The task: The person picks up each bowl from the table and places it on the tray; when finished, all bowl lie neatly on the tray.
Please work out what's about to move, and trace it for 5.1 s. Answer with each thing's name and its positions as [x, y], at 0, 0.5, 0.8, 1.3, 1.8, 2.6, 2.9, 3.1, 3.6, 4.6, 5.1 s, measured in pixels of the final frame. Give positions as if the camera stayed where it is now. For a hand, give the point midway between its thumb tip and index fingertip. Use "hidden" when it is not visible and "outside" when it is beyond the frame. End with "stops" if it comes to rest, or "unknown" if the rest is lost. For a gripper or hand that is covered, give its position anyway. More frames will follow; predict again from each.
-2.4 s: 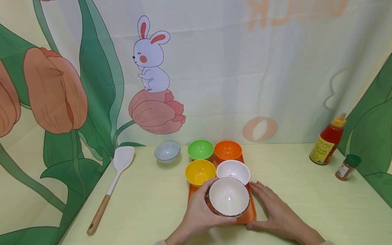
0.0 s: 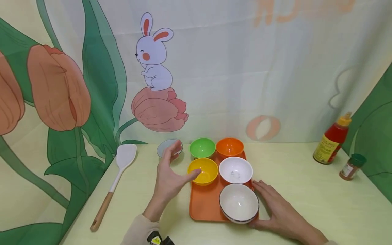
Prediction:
light blue bowl: [170, 150] [170, 150] [170, 150] [170, 150] [170, 151] [167, 152] [168, 150] [171, 151] [182, 169] [201, 201] [200, 202]
left hand: [191, 152] [173, 137] [172, 139] [169, 144] [171, 147] [169, 148] [170, 147] [173, 148] [183, 164] [200, 192] [199, 193]

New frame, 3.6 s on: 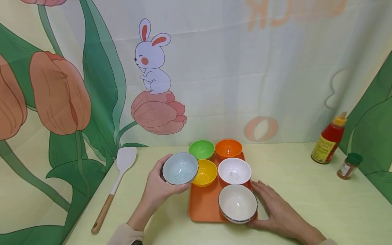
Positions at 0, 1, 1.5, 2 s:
light blue bowl: [181, 169] [199, 201] stops
left hand: [182, 166] [199, 192] stops

